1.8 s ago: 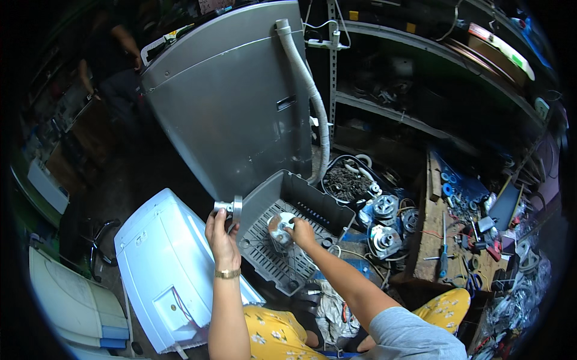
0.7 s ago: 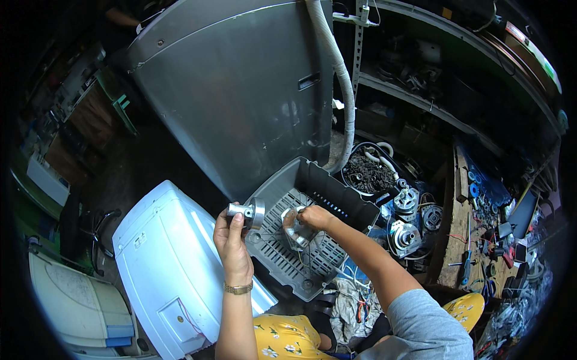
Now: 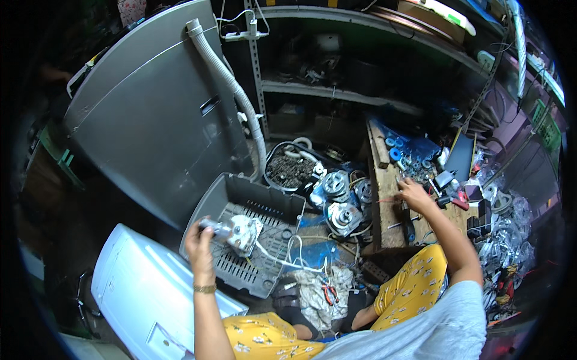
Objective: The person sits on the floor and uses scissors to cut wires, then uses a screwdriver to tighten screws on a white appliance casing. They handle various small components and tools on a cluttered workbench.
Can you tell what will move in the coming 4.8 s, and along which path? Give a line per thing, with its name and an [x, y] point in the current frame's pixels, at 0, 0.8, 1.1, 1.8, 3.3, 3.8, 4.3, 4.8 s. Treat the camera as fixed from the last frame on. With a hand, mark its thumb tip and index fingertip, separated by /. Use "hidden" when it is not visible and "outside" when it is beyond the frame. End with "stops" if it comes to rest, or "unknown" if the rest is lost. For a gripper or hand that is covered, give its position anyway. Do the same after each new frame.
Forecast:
blue and black handled screwdriver: [408, 221] [339, 236] [279, 231] [315, 213] [399, 217] [402, 215] [270, 210] [258, 167]
left hand: [210, 228]/[209, 219] [317, 289]/[312, 282] [274, 289]/[270, 287] [235, 234]/[234, 232] [238, 231]/[227, 230] [235, 233]/[228, 233] [240, 253]/[223, 250] [244, 254]/[232, 250]
right hand: [403, 197]/[396, 196] [348, 241]/[348, 236] [287, 241]/[281, 236] [328, 232]/[324, 225] [403, 239]/[405, 228] [407, 235]/[409, 225] [288, 218]/[282, 213] [270, 186]/[266, 181]

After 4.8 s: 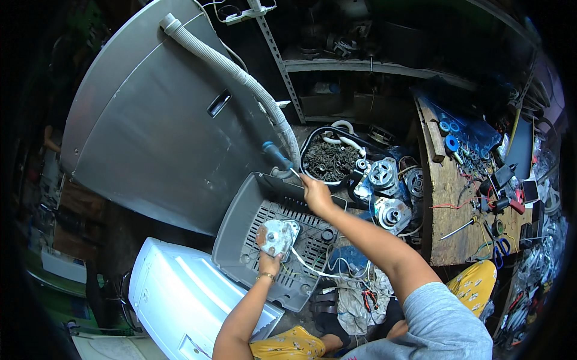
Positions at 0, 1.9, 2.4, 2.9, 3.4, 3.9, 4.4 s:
blue and black handled screwdriver: [287, 165] [463, 212] [455, 207] [269, 298] [324, 241] [503, 217] [465, 224]
left hand: [280, 255]/[268, 251] [271, 235]/[261, 234] [268, 235]/[261, 235] [172, 293]/[180, 292] [259, 244]/[252, 238] [270, 224]/[269, 226] [267, 235]/[264, 231]
right hand: [305, 184]/[300, 179] [469, 242]/[471, 230] [461, 241]/[461, 230] [307, 275]/[300, 273] [365, 249]/[360, 244] [492, 250]/[485, 254] [477, 249]/[477, 246]

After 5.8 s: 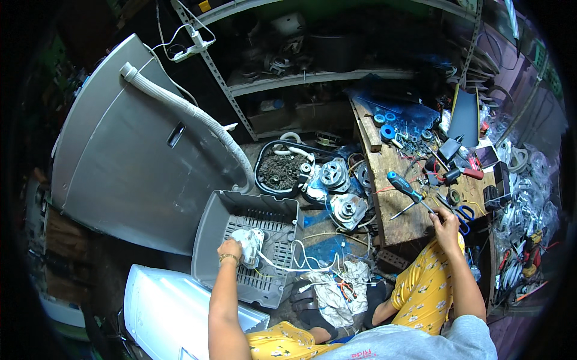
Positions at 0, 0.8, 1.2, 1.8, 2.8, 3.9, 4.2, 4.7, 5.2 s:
silver metal shaft coupling: hidden hidden hidden hidden [317, 310] [230, 241] [234, 242] [239, 243] hidden
blue and black handled screwdriver: [414, 195] [415, 174] [412, 180] stops
left hand: [240, 242]/[234, 246] [240, 243]/[234, 245] [243, 245]/[232, 239] [231, 268]/[227, 262] [307, 305]/[312, 289] [227, 242]/[225, 233] [232, 244]/[229, 236] [237, 246]/[232, 237] [246, 252]/[235, 238]
right hand: [433, 215]/[434, 211] [437, 193]/[435, 184] [369, 236]/[365, 231] [330, 256]/[329, 254] [339, 316]/[330, 315] [378, 232]/[376, 224] [378, 234]/[376, 225] [376, 236]/[375, 225] [211, 229]/[213, 214]

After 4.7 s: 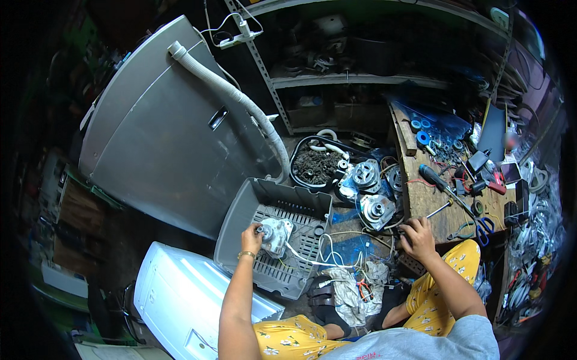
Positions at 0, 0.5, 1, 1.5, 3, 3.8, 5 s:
silver metal shaft coupling: [265, 232] hidden hidden hidden [276, 229] hidden hidden
rusty electric motor with white cable: [275, 237] [270, 246] [283, 229] [285, 232] [283, 232] [290, 237] [284, 236]
left hand: [263, 235]/[259, 226] [270, 242]/[260, 227] [275, 240]/[268, 233] [281, 245]/[269, 233] [280, 237]/[265, 226] [291, 245]/[272, 238] [285, 246]/[268, 234]
right hand: [402, 237]/[402, 226] [241, 215]/[244, 201] [247, 230]/[255, 224] [253, 233]/[260, 230] [248, 197]/[255, 199] [253, 232]/[263, 233] [253, 225]/[259, 219]

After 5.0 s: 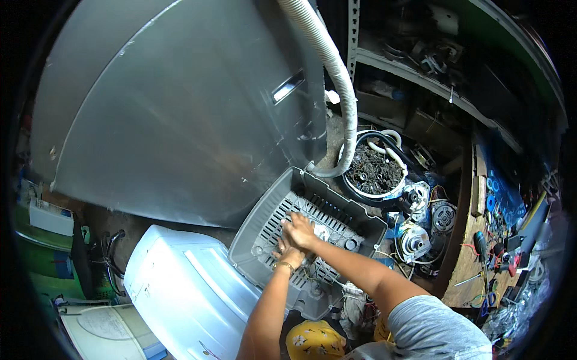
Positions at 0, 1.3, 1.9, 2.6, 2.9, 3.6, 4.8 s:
rusty electric motor with white cable: [312, 238] [307, 250] stops
left hand: [310, 251]/[293, 230] [236, 359]/[214, 356] outside outside/[196, 357] outside/[198, 352] [158, 341]/[158, 336] [157, 343]/[166, 338]

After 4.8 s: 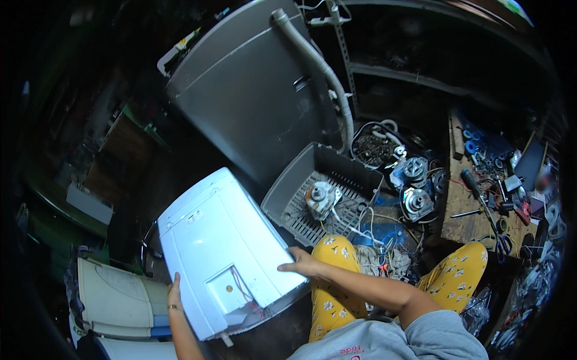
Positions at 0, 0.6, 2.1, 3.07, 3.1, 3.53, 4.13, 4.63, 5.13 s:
blue and black handled screwdriver: [477, 193] [477, 193] [477, 193] [474, 194] [476, 195] [555, 184] [509, 253] [505, 256] [485, 217]
white plastic appliance casing: [225, 254] [225, 268] [359, 232] [310, 211] [311, 210] [301, 223] [296, 232] [301, 233] [319, 233]
left hand: [177, 272]/[187, 277] [150, 301]/[131, 277] [288, 290]/[248, 195] [238, 206]/[221, 154] [240, 206]/[221, 154] [246, 214]/[215, 163] [256, 230]/[221, 168] [268, 229]/[234, 166] [276, 243]/[242, 172]
right hand: [277, 269]/[284, 252] [309, 344]/[303, 309] [446, 204]/[453, 179] [467, 177]/[467, 168] [468, 176]/[467, 166] unknown

